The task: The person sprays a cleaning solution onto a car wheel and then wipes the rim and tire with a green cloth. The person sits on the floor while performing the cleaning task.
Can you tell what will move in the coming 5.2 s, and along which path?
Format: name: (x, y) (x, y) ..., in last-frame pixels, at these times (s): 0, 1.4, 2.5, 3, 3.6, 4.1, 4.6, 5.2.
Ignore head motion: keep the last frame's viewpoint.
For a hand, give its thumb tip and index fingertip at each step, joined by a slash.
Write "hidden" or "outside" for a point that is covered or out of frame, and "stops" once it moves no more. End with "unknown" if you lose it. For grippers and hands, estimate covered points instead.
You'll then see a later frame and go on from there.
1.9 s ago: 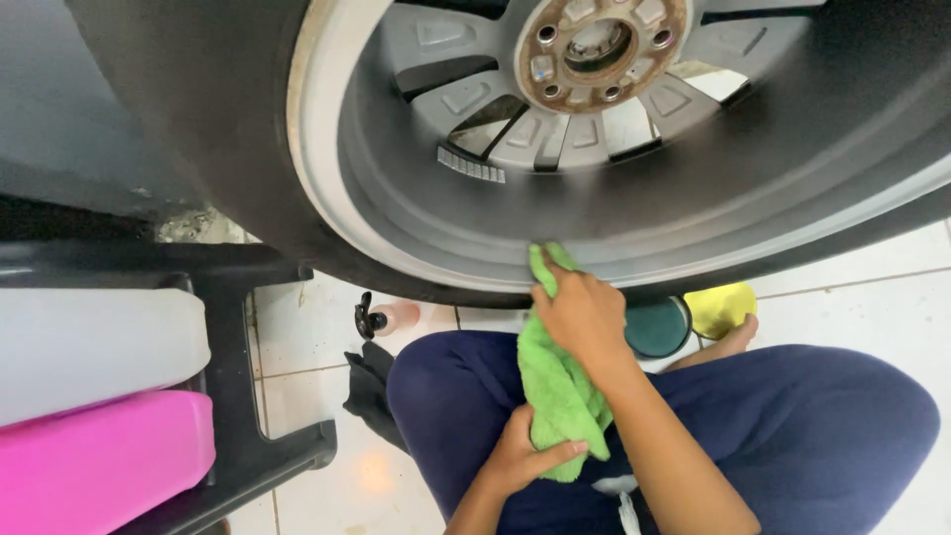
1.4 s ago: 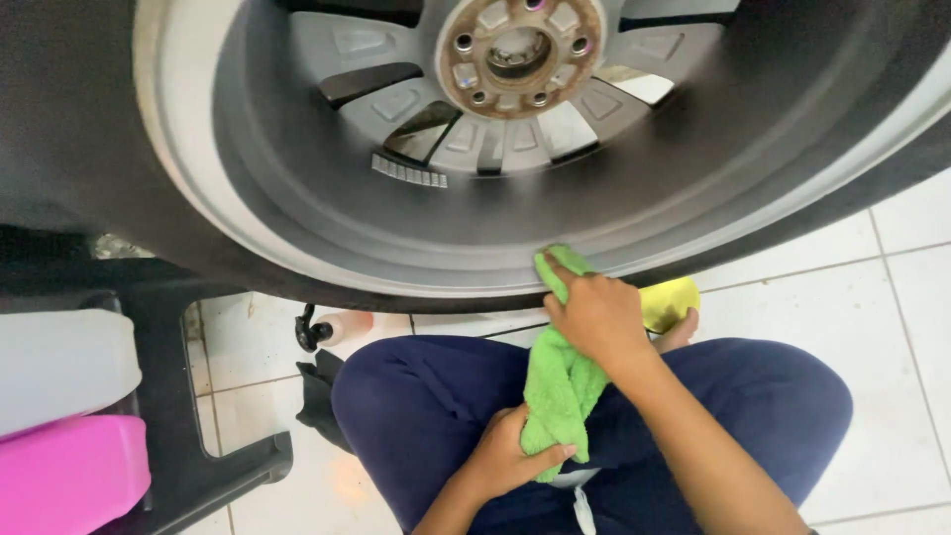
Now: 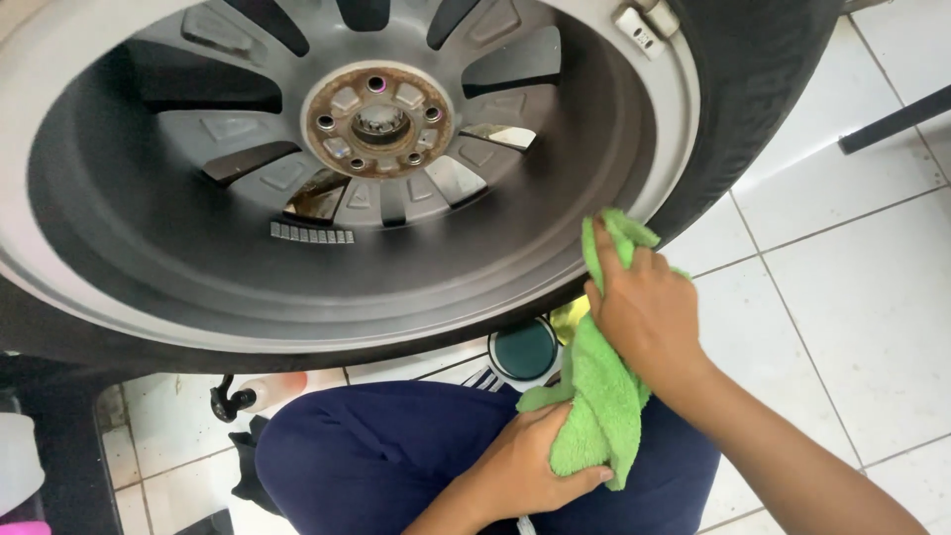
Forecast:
green microfiber cloth: (602, 369) (597, 348) (605, 339) (598, 339) (522, 388) (455, 403) (415, 418) (404, 421)
left hand: (607, 474)/(595, 418) (590, 442)/(574, 373) (597, 429)/(583, 376) (595, 439)/(579, 379) (516, 467)/(510, 432) (441, 485)/(435, 448) (424, 500)/(408, 471) (429, 506)/(409, 478)
right hand: (588, 283)/(597, 219) (625, 269)/(600, 215) (645, 218)/(621, 202) (646, 230)/(615, 192) (524, 292)/(542, 244) (465, 312)/(477, 277) (400, 338)/(412, 303) (381, 341)/(395, 308)

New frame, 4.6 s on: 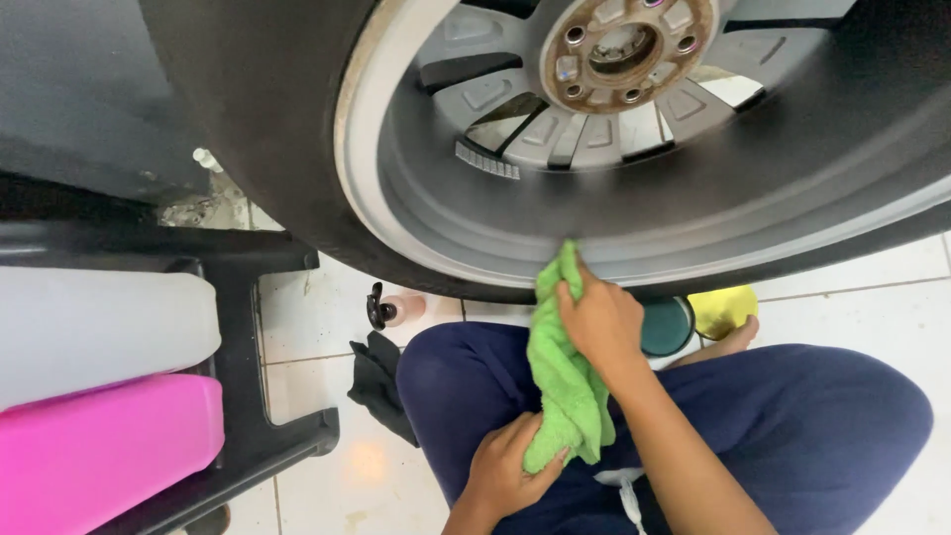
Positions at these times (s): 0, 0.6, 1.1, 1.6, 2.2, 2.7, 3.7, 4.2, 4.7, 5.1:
green microfiber cloth: (565, 369) (555, 369) (516, 364) (497, 358) (478, 354) (469, 347) (435, 323) (427, 322) (452, 352) (474, 371)
left hand: (564, 450)/(548, 417) (572, 456)/(553, 425) (567, 455)/(552, 417) (558, 450)/(543, 419) (550, 447)/(539, 405) (547, 445)/(528, 403) (522, 392)/(439, 350) (489, 367)/(481, 336) (443, 366)/(408, 326) (467, 358)/(467, 331)
right hand: (564, 286)/(574, 253) (545, 285)/(556, 255) (501, 273)/(504, 249) (474, 267)/(472, 246) (440, 264)/(450, 229) (428, 258)/(442, 234) (402, 237)/(415, 216) (387, 228)/(418, 204) (394, 230)/(419, 202) (421, 258)/(442, 234)

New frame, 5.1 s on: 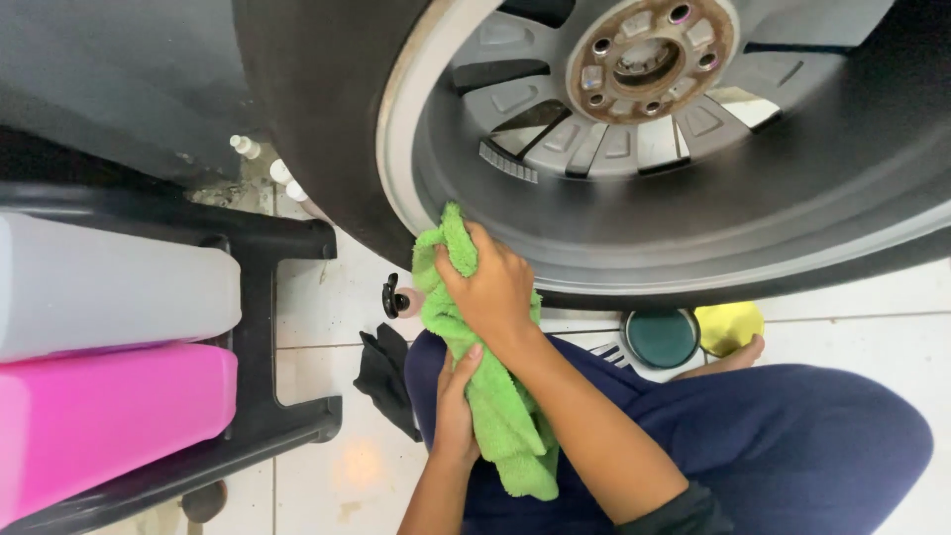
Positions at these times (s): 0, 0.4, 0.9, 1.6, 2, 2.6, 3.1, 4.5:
green microfiber cloth: (481, 361) (465, 347) (467, 342) (543, 370) (578, 379) (622, 390) (595, 387) (455, 317)
left hand: (475, 348)/(476, 324) (474, 341)/(473, 319) (482, 347)/(495, 328) (556, 372)/(563, 360) (588, 375)/(587, 366) (633, 388)/(626, 382) (602, 392)/(603, 384) (469, 340)/(468, 313)
right hand: (439, 249)/(460, 228) (429, 234)/(451, 221) (426, 226)/(445, 213) (506, 282)/(517, 259) (534, 289)/(541, 259) (604, 302)/(612, 268) (566, 304)/(574, 268) (417, 192)/(441, 177)

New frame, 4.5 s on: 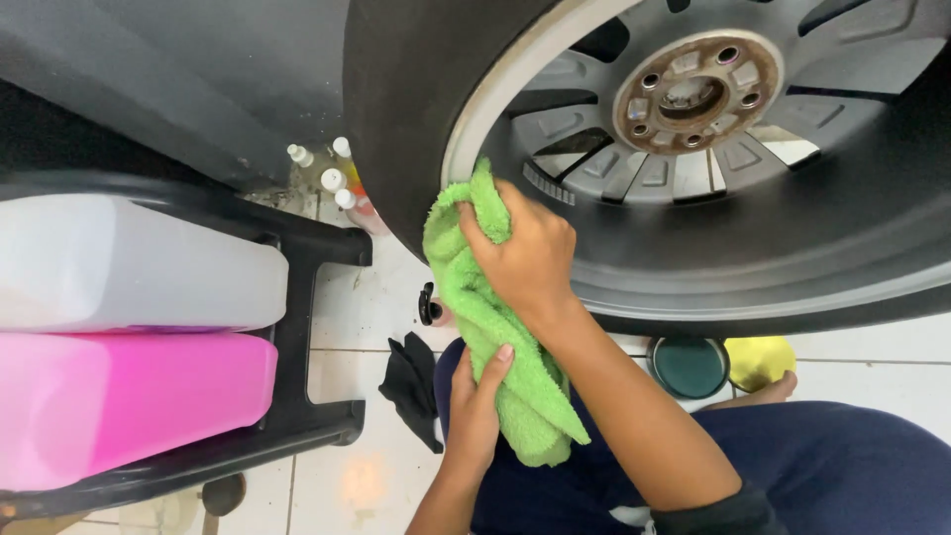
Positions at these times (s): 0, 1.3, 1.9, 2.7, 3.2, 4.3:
green microfiber cloth: (493, 324) (491, 335) (528, 353) (628, 400) (683, 403) (862, 375)
left hand: (506, 348)/(503, 322) (510, 350)/(510, 330) (539, 365)/(536, 350) (645, 412)/(643, 403) (707, 429)/(693, 418) (879, 430)/(836, 395)
right hand: (466, 203)/(489, 191) (466, 220)/(493, 207) (499, 254)/(507, 250) (611, 304)/(623, 269) (692, 314)/(701, 285) (882, 282)/(922, 227)

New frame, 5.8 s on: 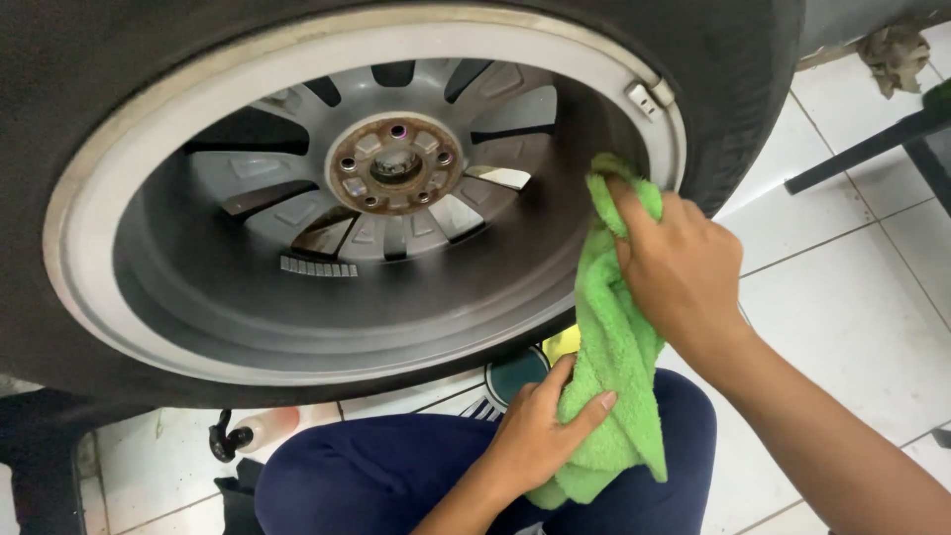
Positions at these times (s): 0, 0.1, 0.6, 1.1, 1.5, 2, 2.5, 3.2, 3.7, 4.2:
green microfiber cloth: (612, 339) (620, 315) (615, 333) (568, 384) (549, 389) (539, 397) (496, 408) (460, 427) (418, 439) (382, 435)
left hand: (614, 396)/(599, 374) (618, 385)/(604, 363) (604, 379)/(595, 363) (559, 392)/(531, 370) (557, 391)/(540, 396) (541, 409)/(513, 391) (475, 420)/(476, 416) (462, 441)/(466, 432) (416, 465)/(424, 448) (375, 462)/(385, 451)
right hand: (628, 235)/(617, 187) (653, 211)/(626, 160) (657, 225)/(622, 165) (576, 288)/(569, 243) (537, 316)/(537, 267) (532, 323)/(534, 276) (513, 333)/(514, 296) (439, 351)/(438, 320) (393, 360)/(390, 324) (352, 362)/(353, 326)

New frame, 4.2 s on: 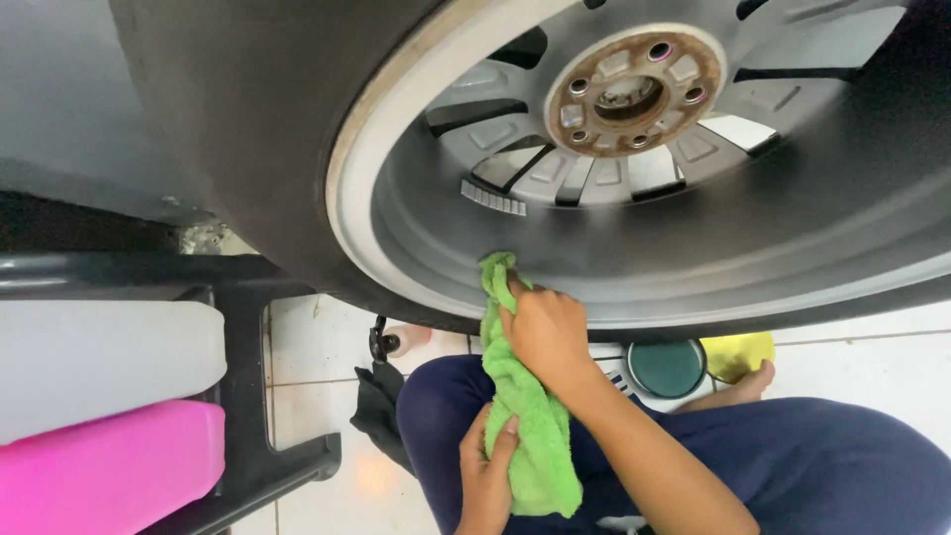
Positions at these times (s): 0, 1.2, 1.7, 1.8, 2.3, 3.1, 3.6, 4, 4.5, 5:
green microfiber cloth: (523, 394) (437, 361) (461, 364) (443, 361) (491, 372) (519, 382) (558, 373) (586, 373) (645, 381) (671, 373)
left hand: (514, 419)/(522, 410) (438, 431)/(426, 404) (459, 410)/(457, 387) (451, 419)/(439, 389) (491, 411)/(492, 389) (512, 408)/(518, 391) (554, 398)/(557, 381) (577, 400)/(583, 388) (622, 413)/(631, 398) (640, 397)/(650, 399)
right hand: (504, 312)/(510, 275) (415, 245)/(420, 235) (426, 252)/(436, 249) (398, 243)/(402, 235) (453, 251)/(471, 245) (487, 280)/(480, 223) (519, 276)/(516, 225) (587, 266)/(593, 227) (667, 288)/(658, 303) (712, 283)/(703, 288)

